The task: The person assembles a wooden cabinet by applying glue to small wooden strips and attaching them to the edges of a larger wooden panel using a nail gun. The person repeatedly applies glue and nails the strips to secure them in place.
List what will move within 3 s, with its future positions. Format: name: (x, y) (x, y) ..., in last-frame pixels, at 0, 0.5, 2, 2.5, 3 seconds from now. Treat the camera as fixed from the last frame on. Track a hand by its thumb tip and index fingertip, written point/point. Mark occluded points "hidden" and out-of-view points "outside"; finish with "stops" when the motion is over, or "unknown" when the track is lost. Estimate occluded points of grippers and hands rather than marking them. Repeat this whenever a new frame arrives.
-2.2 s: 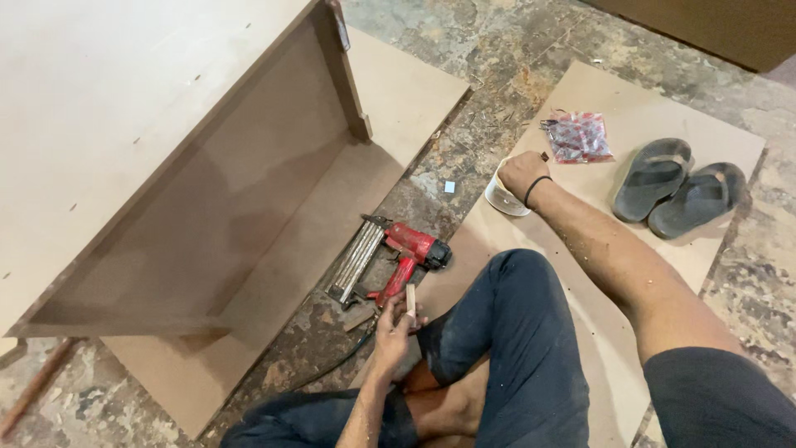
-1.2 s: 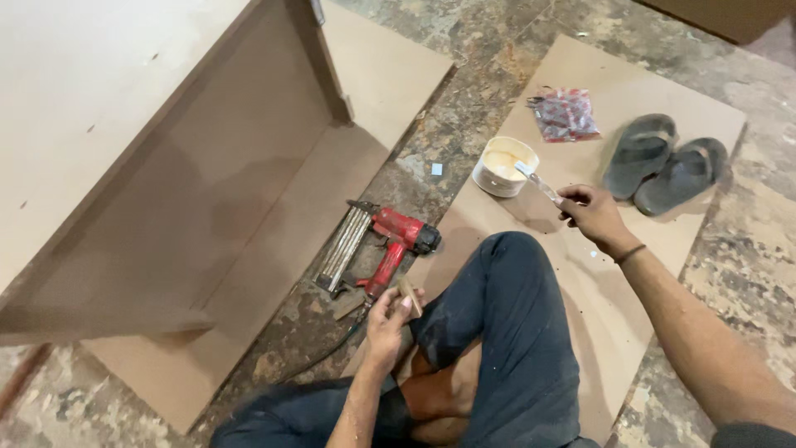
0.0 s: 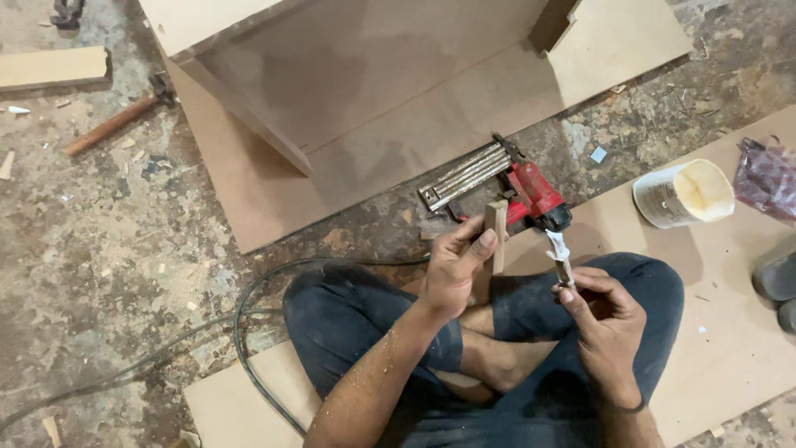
small wooden block: (499, 236) (484, 219) (443, 194) (442, 195) (445, 202)
flat glue spreader stick: (563, 268) (539, 260) hidden hidden (535, 193)
left hand: (493, 235)/(502, 211) (490, 230)/(484, 211) (434, 159)/(441, 169) (445, 162)/(443, 166) (452, 183)/(446, 180)
right hand: (564, 291)/(568, 278) (541, 287)/(543, 275) (416, 178)/(419, 173) unknown

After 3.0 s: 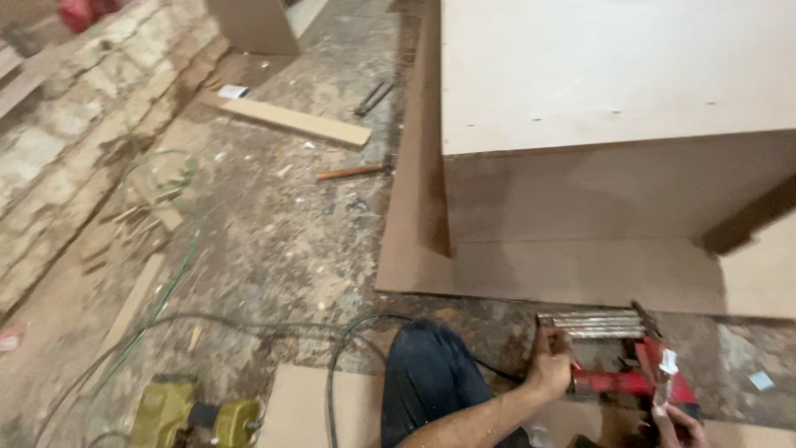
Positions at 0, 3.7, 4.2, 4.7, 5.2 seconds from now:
small wooden block: (557, 341) hidden (538, 319) (564, 331) (558, 337)
flat glue spreader stick: (664, 386) (658, 382) (642, 395) (652, 441) (628, 430)
left hand: (572, 327)/(566, 321) (571, 316)/(574, 321) (528, 304)/(545, 304) (569, 338)/(565, 323) (550, 323)/(572, 312)
right hand: (657, 382)/(661, 389) (656, 391)/(658, 392) (640, 414)/(641, 410) outside outside

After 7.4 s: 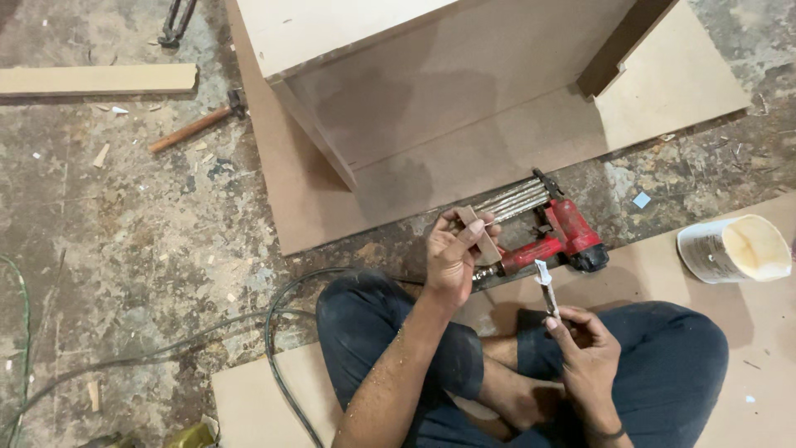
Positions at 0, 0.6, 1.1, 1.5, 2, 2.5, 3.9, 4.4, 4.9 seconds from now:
small wooden block: (479, 235) (480, 231) (486, 236) (476, 232) (484, 242) (503, 253) (503, 261) stops
flat glue spreader stick: (549, 296) (550, 296) (547, 291) (551, 285) (548, 289) (553, 253) (538, 296) (560, 273) (545, 288)
left hand: (478, 228)/(469, 215) (502, 243)/(481, 224) (507, 243)/(479, 231) (499, 241)/(470, 231) (469, 227)/(495, 230) (492, 231)/(512, 238) (497, 240)/(512, 251) stops
right hand: (551, 322)/(557, 312) (551, 323)/(555, 313) (549, 317)/(552, 309) (551, 310)/(552, 304) (559, 312)/(568, 301) (580, 275)/(588, 265) (556, 314)/(566, 303) (572, 298)/(581, 287) (561, 315)/(568, 301)

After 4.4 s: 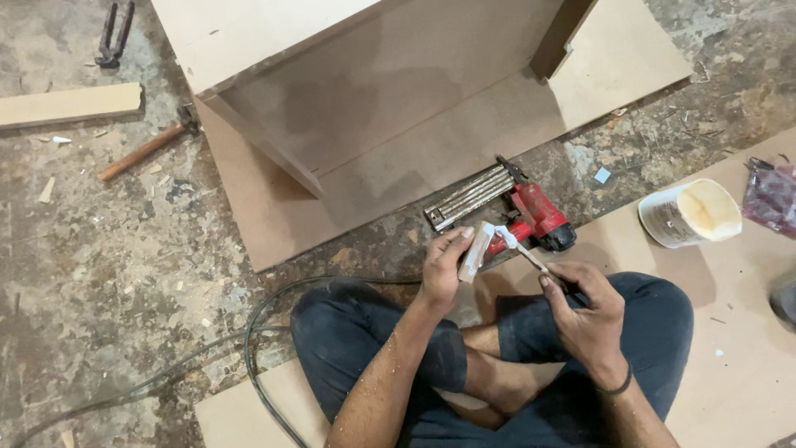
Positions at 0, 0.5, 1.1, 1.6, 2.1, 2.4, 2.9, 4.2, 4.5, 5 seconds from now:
small wooden block: (475, 251) (480, 253) (459, 246) (486, 259) (505, 259) (506, 265) (492, 253) (419, 242) (302, 321) (329, 154)
flat glue spreader stick: (530, 258) (517, 274) (701, 228) (755, 228) (755, 228) (755, 228) (755, 228) (755, 228) hidden hidden
red pneumatic nail gun: (510, 209) (510, 209) (510, 209) (510, 209) (510, 209) (510, 209) (510, 209) (510, 209) (510, 209) (490, 215)
left hand: (467, 230)/(485, 244) (472, 233)/(486, 241) (448, 232)/(465, 232) (474, 243)/(491, 249) (495, 252)/(501, 253) (495, 253)/(500, 253) (481, 238)/(491, 247) (398, 240)/(408, 238) (301, 325)/(288, 316) (343, 160)/(329, 136)
right hand: (546, 279)/(553, 267) (538, 297)/(543, 282) (714, 257)/(722, 249) (569, 258)/(569, 227) (495, 277)/(512, 232) (490, 287)/(510, 240) (502, 307)/(515, 275) (518, 229)/(519, 229) (493, 201)/(503, 209) (469, 214)/(486, 217)

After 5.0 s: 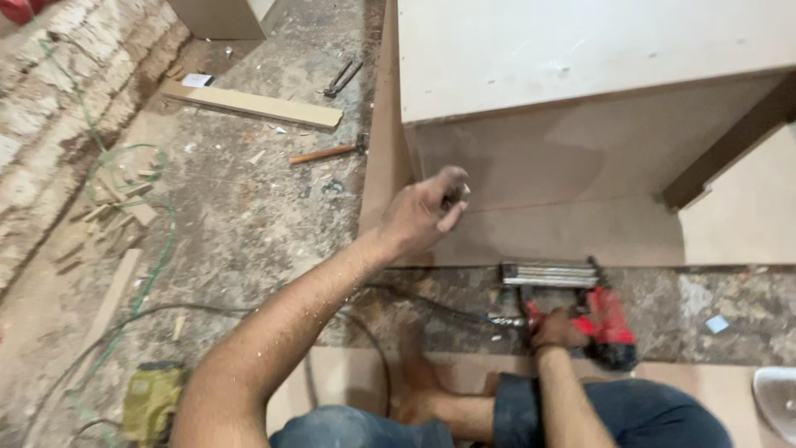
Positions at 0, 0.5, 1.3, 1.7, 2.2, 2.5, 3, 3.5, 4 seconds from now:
small wooden block: (455, 195) (415, 209) (444, 233) (438, 165) (442, 175) (442, 176) (441, 169) (436, 163) hidden
red pneumatic nail gun: (575, 311) (536, 307) (543, 309) (543, 309) (543, 309) (543, 309) (547, 320) (535, 317) (543, 335)
left hand: (464, 203)/(461, 183) (425, 221)/(414, 203) (437, 243)/(428, 222) (424, 154)/(447, 145) (438, 160)/(442, 154) (433, 163)/(446, 153) (434, 145)/(450, 150) (431, 141)/(444, 144) (415, 140)/(425, 144)
right hand: (553, 306)/(570, 319) (515, 293)/(523, 305) (443, 246)/(456, 239) (437, 172)/(449, 166) (435, 173)/(445, 170) (433, 190)/(455, 178) (571, 324)/(594, 329) (553, 304)/(554, 303) (529, 346)/(536, 342)

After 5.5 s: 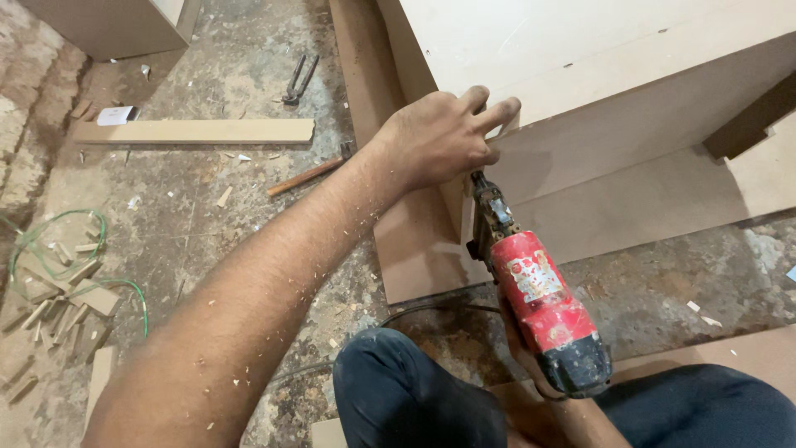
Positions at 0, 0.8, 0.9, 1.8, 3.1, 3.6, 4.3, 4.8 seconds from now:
left hand: (469, 159)/(467, 161) (466, 149)/(467, 152) (461, 146)/(475, 145) (471, 172)/(459, 173) (477, 173)/(469, 168) (476, 171)/(467, 168) (481, 115)/(466, 65) (499, 111)/(481, 56)
right hand: (511, 298)/(513, 292) (505, 294)/(506, 287) (511, 306)/(512, 299) (503, 306)/(501, 297) (497, 300)/(493, 293) (488, 294)/(490, 276) (506, 303)/(507, 287) (513, 293)/(512, 278)

